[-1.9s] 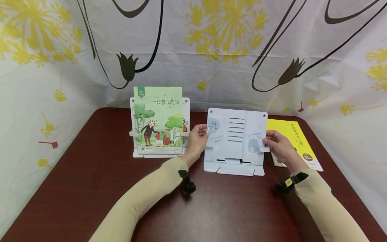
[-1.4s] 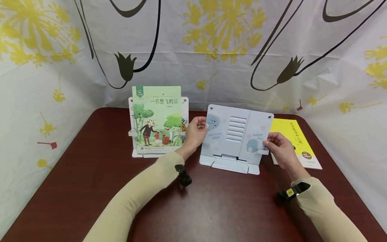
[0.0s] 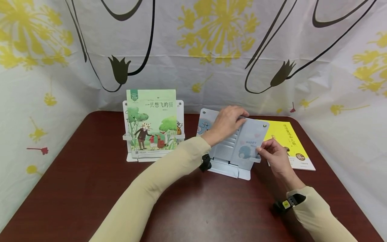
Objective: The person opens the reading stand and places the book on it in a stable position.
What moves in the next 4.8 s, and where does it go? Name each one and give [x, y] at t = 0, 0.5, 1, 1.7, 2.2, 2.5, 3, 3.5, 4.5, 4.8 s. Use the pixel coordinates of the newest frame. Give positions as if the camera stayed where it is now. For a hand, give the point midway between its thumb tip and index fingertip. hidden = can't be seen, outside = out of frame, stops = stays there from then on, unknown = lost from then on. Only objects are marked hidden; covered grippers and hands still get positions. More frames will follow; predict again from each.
light blue reading stand: [230, 143] [230, 143] [229, 143] [226, 146] [223, 149] [221, 150] [220, 150] [220, 149] [217, 150] [215, 150]
left hand: [251, 118] [253, 120] [252, 122] [245, 130] [239, 136] [237, 137] [236, 138] [236, 137] [232, 137] [232, 137]
right hand: [263, 146] [261, 149] [262, 150] [262, 139] [257, 137] [256, 139] [258, 143] [262, 145] [250, 158] [244, 161]

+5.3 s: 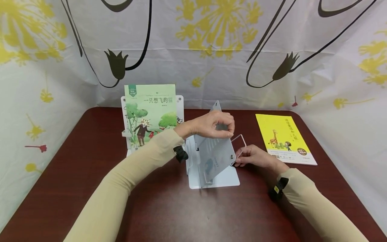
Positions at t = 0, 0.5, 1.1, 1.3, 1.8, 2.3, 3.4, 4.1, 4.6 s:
left hand: [234, 136] [234, 136] [236, 138] [237, 138] [239, 141] [242, 143] [245, 143] [247, 142] [234, 108]
right hand: [239, 161] [234, 162] [231, 164] [232, 164] [232, 167] [234, 168] [233, 167] [235, 171] [231, 181]

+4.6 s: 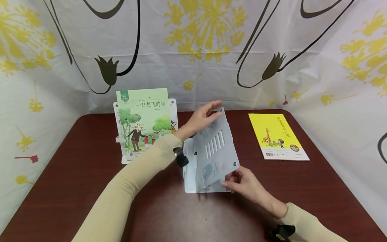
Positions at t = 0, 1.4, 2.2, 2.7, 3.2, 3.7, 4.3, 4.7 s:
light blue reading stand: [214, 149] [221, 136] [219, 128] [218, 124] stops
left hand: [226, 108] [207, 112] [196, 116] [195, 118] [194, 119] [194, 119] [194, 112] [213, 117]
right hand: [227, 180] [248, 155] [251, 126] [249, 120] [249, 119] [249, 119] [262, 122] [289, 129]

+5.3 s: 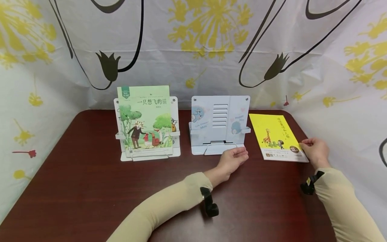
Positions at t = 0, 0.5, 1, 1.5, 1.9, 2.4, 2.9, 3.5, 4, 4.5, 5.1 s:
yellow book with giraffe cover: [277, 136] [277, 136] [276, 136] [276, 137] [275, 138] [282, 134] [284, 129] [261, 105] [234, 93] [226, 102] [223, 111]
left hand: [251, 153] [259, 154] [265, 154] [267, 154] [268, 156] [267, 157] [262, 154] [235, 129] [210, 114] [204, 117] [203, 120]
right hand: [305, 144] [304, 150] [303, 153] [302, 156] stops

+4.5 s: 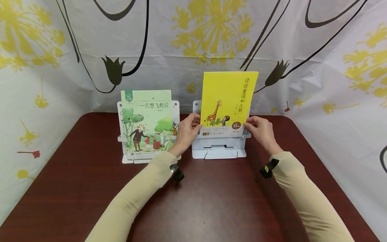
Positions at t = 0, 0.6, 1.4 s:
yellow book with giraffe cover: [227, 106] [224, 114] [221, 123]
left hand: [205, 120] [204, 124] [203, 129]
right hand: [248, 123] [246, 129] [244, 135]

